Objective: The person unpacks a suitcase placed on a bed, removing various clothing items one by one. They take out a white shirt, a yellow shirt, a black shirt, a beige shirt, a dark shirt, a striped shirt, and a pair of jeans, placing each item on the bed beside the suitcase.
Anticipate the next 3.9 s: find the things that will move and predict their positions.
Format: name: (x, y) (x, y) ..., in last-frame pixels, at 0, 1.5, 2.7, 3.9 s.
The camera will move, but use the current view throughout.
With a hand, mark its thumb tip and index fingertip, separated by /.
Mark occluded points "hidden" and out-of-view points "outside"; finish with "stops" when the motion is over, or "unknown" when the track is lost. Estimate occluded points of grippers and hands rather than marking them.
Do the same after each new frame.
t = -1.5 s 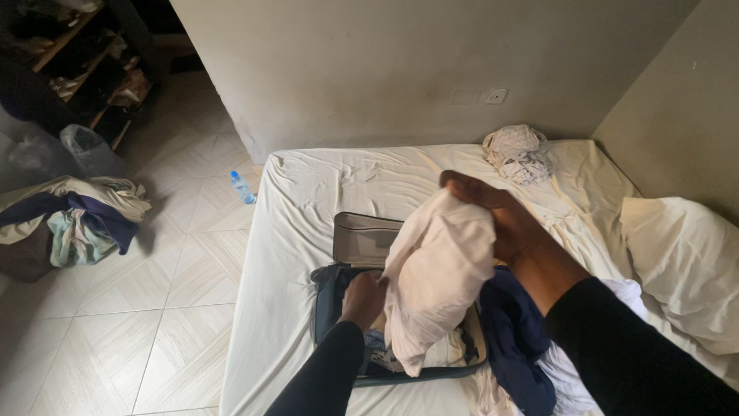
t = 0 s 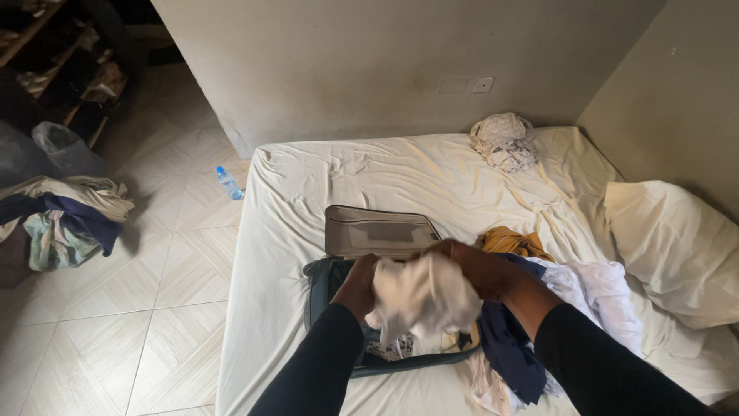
off-white shirt: (421, 298) (416, 275) (526, 277) (610, 299)
left hand: (380, 253)/(392, 250) (363, 234)/(363, 232) (497, 236)/(486, 245) (607, 239)/(614, 246)
right hand: (430, 265)/(418, 265) (501, 239)/(481, 231) (601, 258)/(596, 236) (687, 280)/(646, 281)

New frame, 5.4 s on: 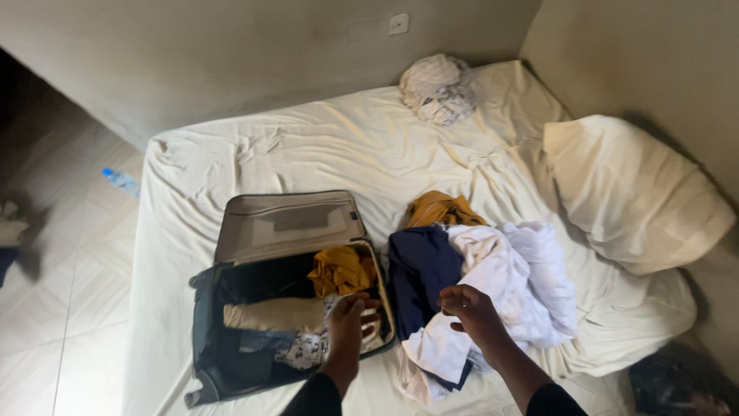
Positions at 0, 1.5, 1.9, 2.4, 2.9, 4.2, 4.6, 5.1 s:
mustard yellow shirt: (342, 272) (352, 271) (349, 271) (349, 270) (330, 289) (287, 305) (303, 276) (324, 313)
left hand: (360, 304)/(367, 297) (292, 321)/(288, 313) (297, 322)/(295, 316) (302, 319)/(304, 315) (309, 322)/(311, 318) (283, 296)/(290, 289) (282, 300)/(294, 306) (287, 289)/(307, 283)
right hand: (445, 302)/(441, 298) (355, 292)/(343, 282) (362, 262)/(361, 264) (351, 277)/(347, 275) (317, 300)/(319, 291) (301, 264)/(292, 284) (304, 226)/(296, 227) (334, 288)/(325, 296)

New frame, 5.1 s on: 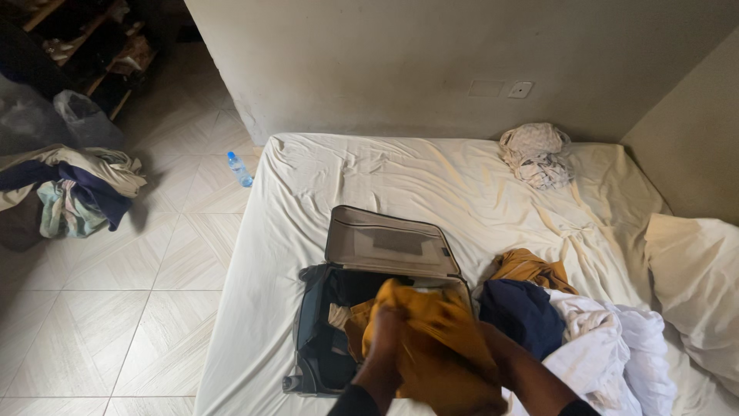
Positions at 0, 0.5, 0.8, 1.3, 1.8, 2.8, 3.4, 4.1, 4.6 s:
mustard yellow shirt: (430, 344) (415, 343) (408, 336) (441, 316) (440, 305) (459, 346) (471, 346) (539, 311) (545, 290)
left hand: (391, 309)/(409, 308) (360, 295)/(417, 302) (379, 277)/(403, 276) (420, 257)/(462, 270) (369, 261)/(376, 251) (452, 277)/(476, 288) (490, 311)/(484, 286) (494, 296)/(482, 272) (418, 214)/(413, 209)
right hand: (453, 323)/(438, 329) (447, 338)/(427, 344) (442, 321)/(420, 339) (469, 252)/(453, 255) (525, 243)/(528, 249) (500, 296)/(501, 251) (497, 286)/(495, 281) (634, 245)/(624, 239) (676, 247)/(663, 244)

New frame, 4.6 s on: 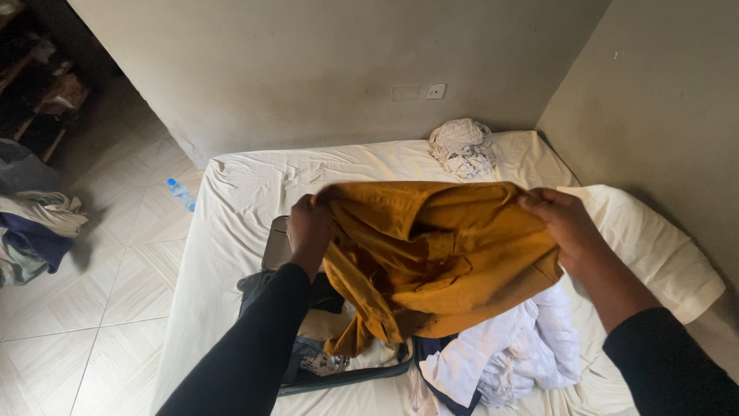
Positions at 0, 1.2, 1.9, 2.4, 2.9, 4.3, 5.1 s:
mustard yellow shirt: (433, 254) (502, 232) (497, 303) (509, 303) stops
black jeans: (323, 298) (323, 298) (323, 298) (323, 298) (323, 298) (323, 298) (305, 290)
left hand: (323, 204)/(321, 200) (498, 267)/(462, 212) (476, 203)/(503, 207) (449, 274)/(452, 281) (375, 311)/(378, 312) (295, 297)/(286, 288) (295, 303)/(294, 307)
right hand: (522, 201)/(518, 201) (549, 193)/(536, 183) (557, 270)/(532, 265) (590, 257)/(605, 258) (471, 301)/(477, 297) (351, 329)/(345, 323) (346, 345)/(342, 345)

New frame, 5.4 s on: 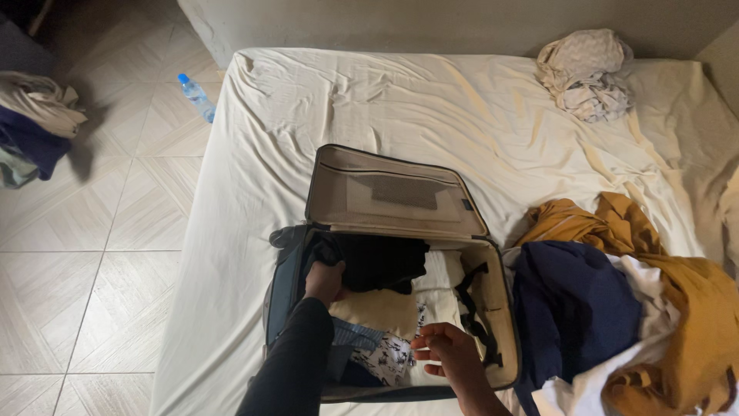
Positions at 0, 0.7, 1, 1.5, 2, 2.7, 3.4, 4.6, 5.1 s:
black jeans: (372, 261) (390, 277) (425, 266) (479, 376) outside (583, 316) (565, 207) (726, 283) hidden
left hand: (341, 265)/(336, 276) (405, 285)/(409, 292) (421, 281)/(430, 292) (392, 281)/(396, 275) (493, 380)/(485, 203) (508, 126)/(474, 185) outside (322, 102)/(320, 159) outside/(577, 8)
right hand: (432, 338)/(422, 336) (439, 338)/(458, 292) (437, 324)/(443, 302) (456, 313)/(465, 295) (525, 335)/(501, 269) (530, 392)/(566, 338) outside outside unknown

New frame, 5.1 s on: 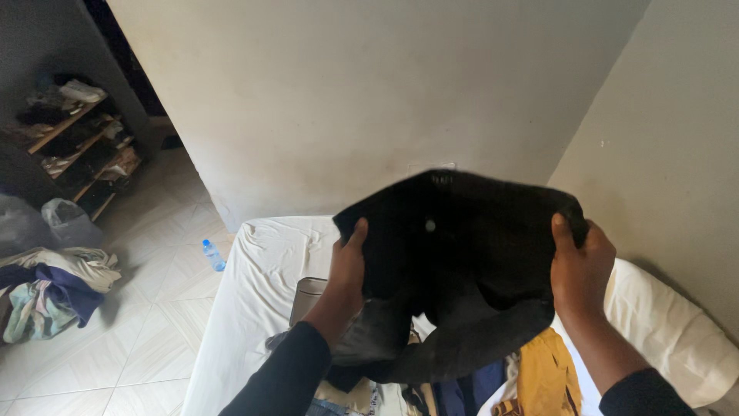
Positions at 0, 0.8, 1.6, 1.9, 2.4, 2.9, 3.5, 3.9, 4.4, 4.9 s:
black jeans: (450, 268) (480, 282) (503, 302) (515, 320) (513, 328) (519, 356) (522, 381) (526, 374) (538, 308) (528, 368)
left hand: (364, 221)/(360, 234) (490, 252)/(464, 217) (454, 231)/(466, 232) (447, 275)/(469, 287) (469, 237)/(489, 246) (494, 301)/(485, 318) (482, 292)/(497, 312) (476, 298)/(489, 317) (479, 295)/(473, 298) (442, 343)/(443, 352)
right hand: (555, 218)/(559, 245) (530, 210)/(488, 219) (544, 274)/(523, 273) (575, 261)/(553, 261) (589, 309)/(531, 317) (622, 291)/(547, 292) (559, 340)/(538, 347) (560, 330)/(547, 330) (572, 269)/(572, 259) (606, 399)/(595, 398)

